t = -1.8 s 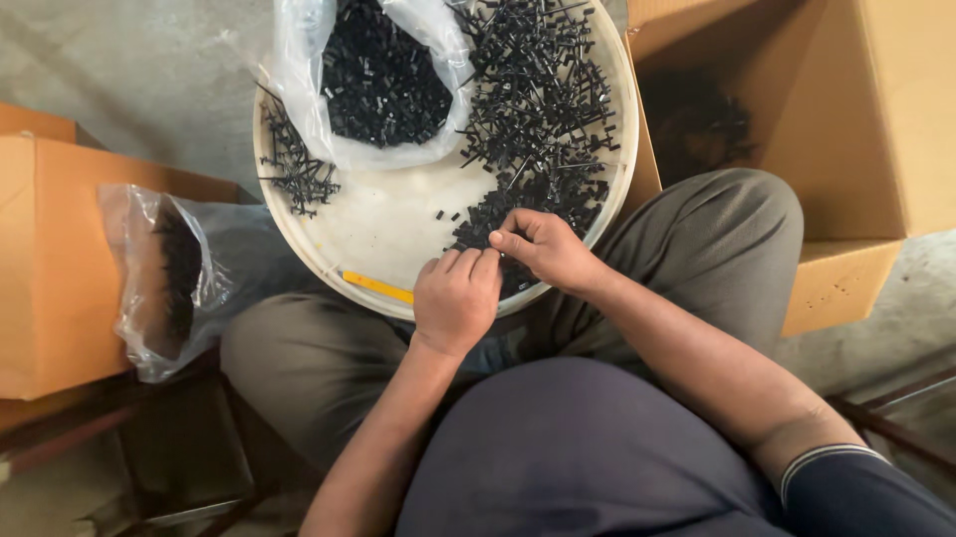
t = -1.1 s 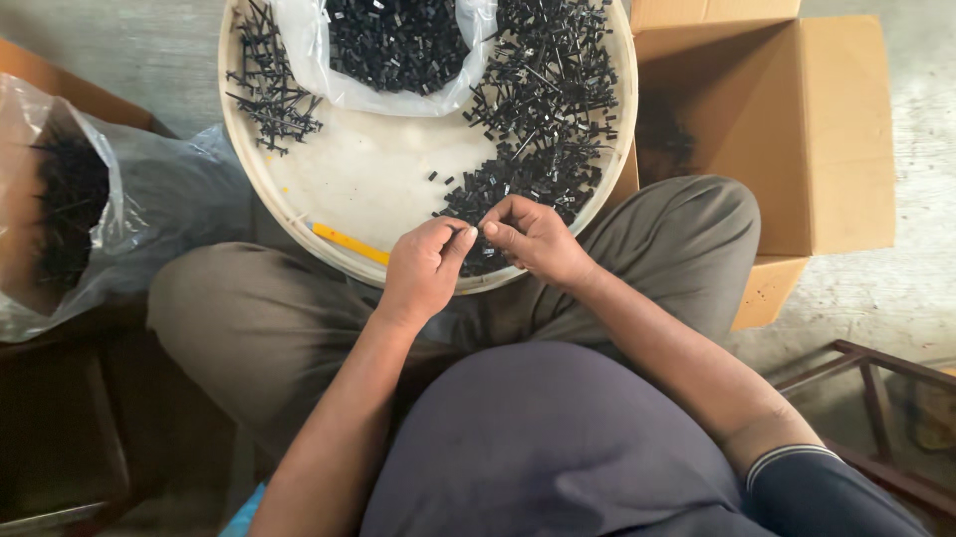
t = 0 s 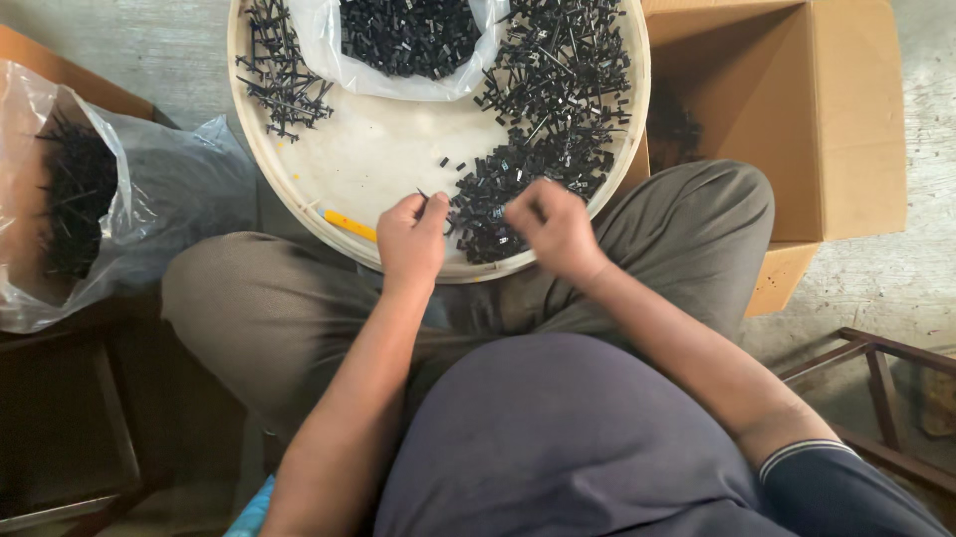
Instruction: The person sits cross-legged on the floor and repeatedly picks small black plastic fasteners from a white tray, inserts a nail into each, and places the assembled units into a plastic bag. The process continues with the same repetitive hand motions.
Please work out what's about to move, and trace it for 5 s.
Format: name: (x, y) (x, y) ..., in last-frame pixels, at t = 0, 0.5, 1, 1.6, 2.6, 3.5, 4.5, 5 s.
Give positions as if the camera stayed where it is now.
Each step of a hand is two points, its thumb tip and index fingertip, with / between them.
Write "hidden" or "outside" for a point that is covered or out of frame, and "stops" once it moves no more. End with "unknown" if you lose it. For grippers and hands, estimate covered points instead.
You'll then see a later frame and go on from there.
handful of assembled black fasteners: hidden hidden hidden (465, 253) (506, 116) hidden hidden hidden
handful of small black plastic sleeves: hidden hidden (519, 236) hidden hidden hidden hidden (534, 214)
left hand: (450, 192)/(435, 224) (482, 201)/(464, 227) (486, 209)/(465, 230) (467, 211)/(467, 227) (534, 137)/(508, 93) (480, 210)/(471, 208) (486, 203)/(480, 203) (487, 200)/(481, 194)
right hand: (513, 208)/(524, 209) (496, 215)/(498, 220) (517, 203)/(512, 216) (498, 241)/(511, 241) (507, 193)/(507, 208) (512, 199)/(508, 203) (506, 193)/(506, 199) (525, 182)/(529, 196)

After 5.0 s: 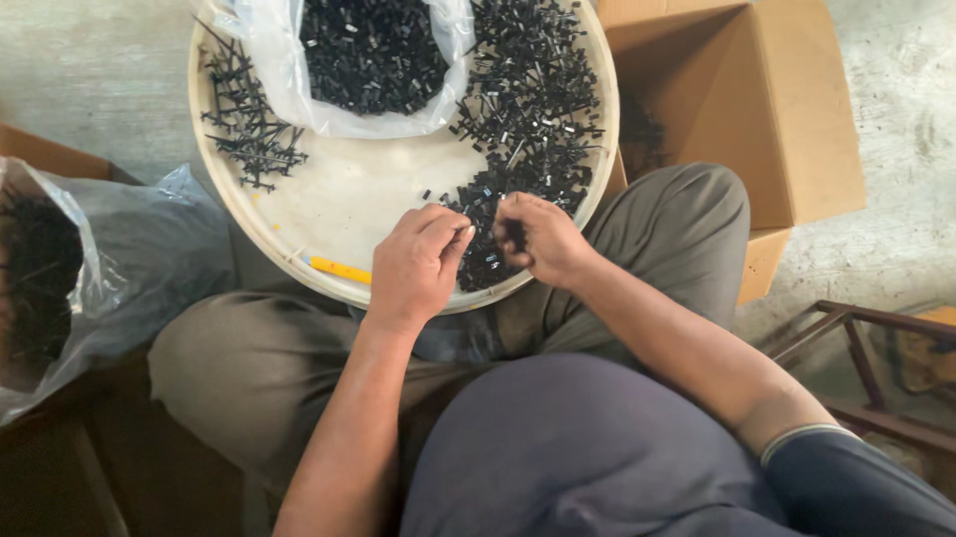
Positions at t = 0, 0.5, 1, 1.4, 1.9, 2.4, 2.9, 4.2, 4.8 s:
left hand: (471, 230)/(464, 225) (446, 214)/(440, 240) (438, 204)/(426, 231) (461, 213)/(450, 232) (463, 212)/(448, 221) (440, 213)/(429, 234) (407, 205)/(402, 211) (478, 230)/(469, 228) (464, 221)/(455, 225)
right hand: (502, 204)/(507, 217) (468, 251)/(481, 248) (497, 218)/(499, 227) (483, 219)/(478, 216) (490, 200)/(493, 217) (466, 256)/(480, 251) (531, 205)/(526, 209) (479, 212)/(489, 225) (474, 235)/(487, 242)

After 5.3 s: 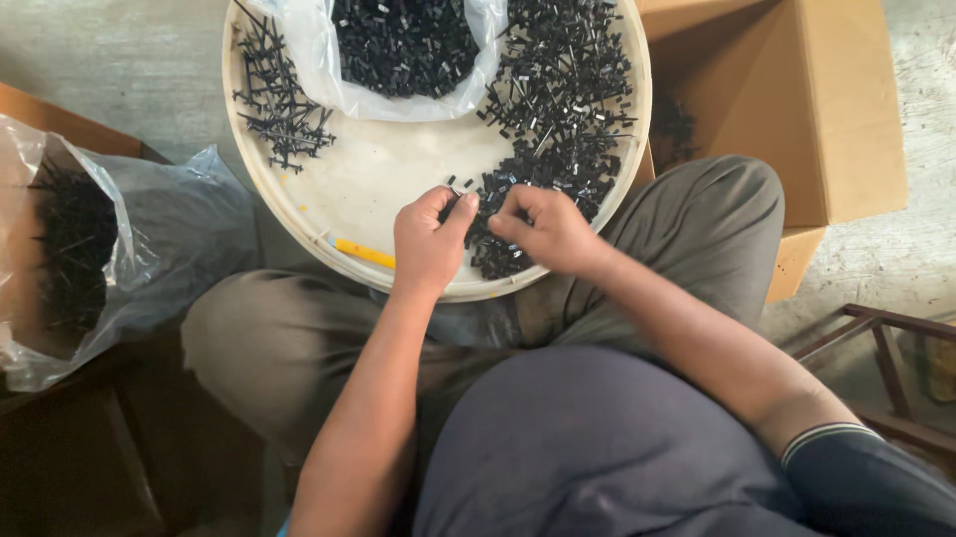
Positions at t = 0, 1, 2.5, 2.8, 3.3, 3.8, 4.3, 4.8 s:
handful of assembled black fasteners: hidden hidden hidden hidden (417, 206) (423, 209) (423, 187) hidden
handful of small black plastic sleeves: hidden (528, 226) (530, 219) (525, 238) (543, 196) (596, 169) hidden hidden
left hand: (471, 195)/(463, 217) (496, 215)/(500, 215) (490, 201)/(481, 203) (488, 205)/(483, 202) (403, 173)/(412, 189) (421, 163)/(406, 174) (393, 164)/(411, 155) (251, 37)/(271, 47)
right hand: (492, 223)/(508, 224) (526, 182)/(509, 203) (515, 180)/(516, 197) (508, 202)/(508, 219) (511, 195)/(522, 195) (577, 165)/(577, 151) (615, 151)/(614, 133) (614, 138)/(619, 128)

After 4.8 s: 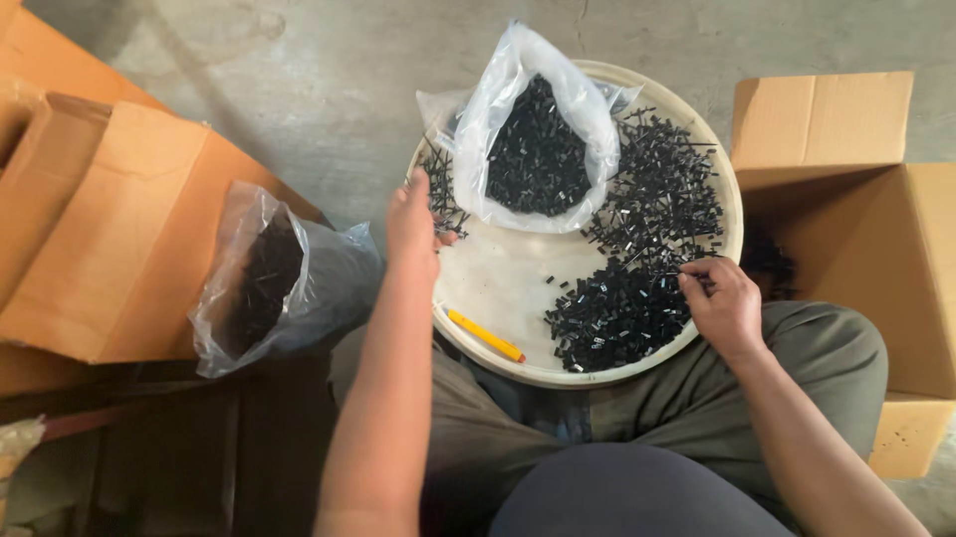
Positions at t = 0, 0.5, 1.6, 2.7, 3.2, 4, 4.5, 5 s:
left hand: (417, 173)/(426, 179) (398, 180)/(392, 171) (549, 308)/(540, 313) (544, 307)/(530, 321) (550, 305)/(538, 314) (572, 334)/(562, 335) (526, 301)/(526, 308) (532, 309)/(513, 329)
right hand: (681, 275)/(687, 267) (674, 260)/(682, 251) (577, 312)/(568, 297) (562, 335)/(571, 333) (561, 330)/(559, 322) (582, 332)/(574, 344) (592, 331)/(596, 332) (670, 298)/(683, 299)

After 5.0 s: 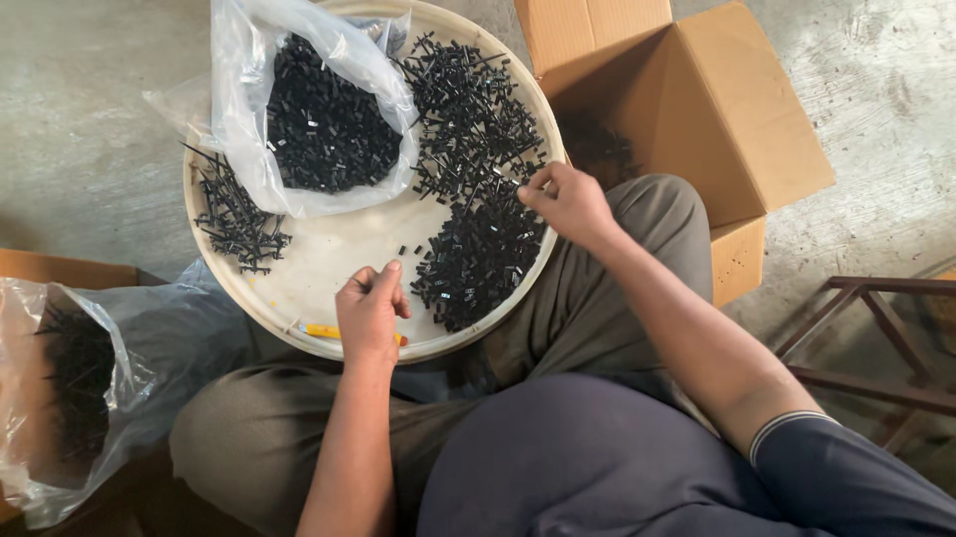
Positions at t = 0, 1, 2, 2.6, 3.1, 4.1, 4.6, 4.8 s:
left hand: (394, 266)/(383, 295) (446, 268)/(442, 271) (434, 276)/(428, 274) (409, 261)/(407, 293) (435, 270)/(429, 287) (386, 256)/(393, 279) (387, 253)/(388, 272) (388, 253)/(397, 279)
right hand: (526, 198)/(539, 193) (453, 257)/(452, 261) (463, 261)/(464, 278) (456, 276)/(466, 273) (451, 276)/(458, 280) (459, 281)/(465, 281) (497, 187)/(502, 176) (474, 185)/(469, 168)

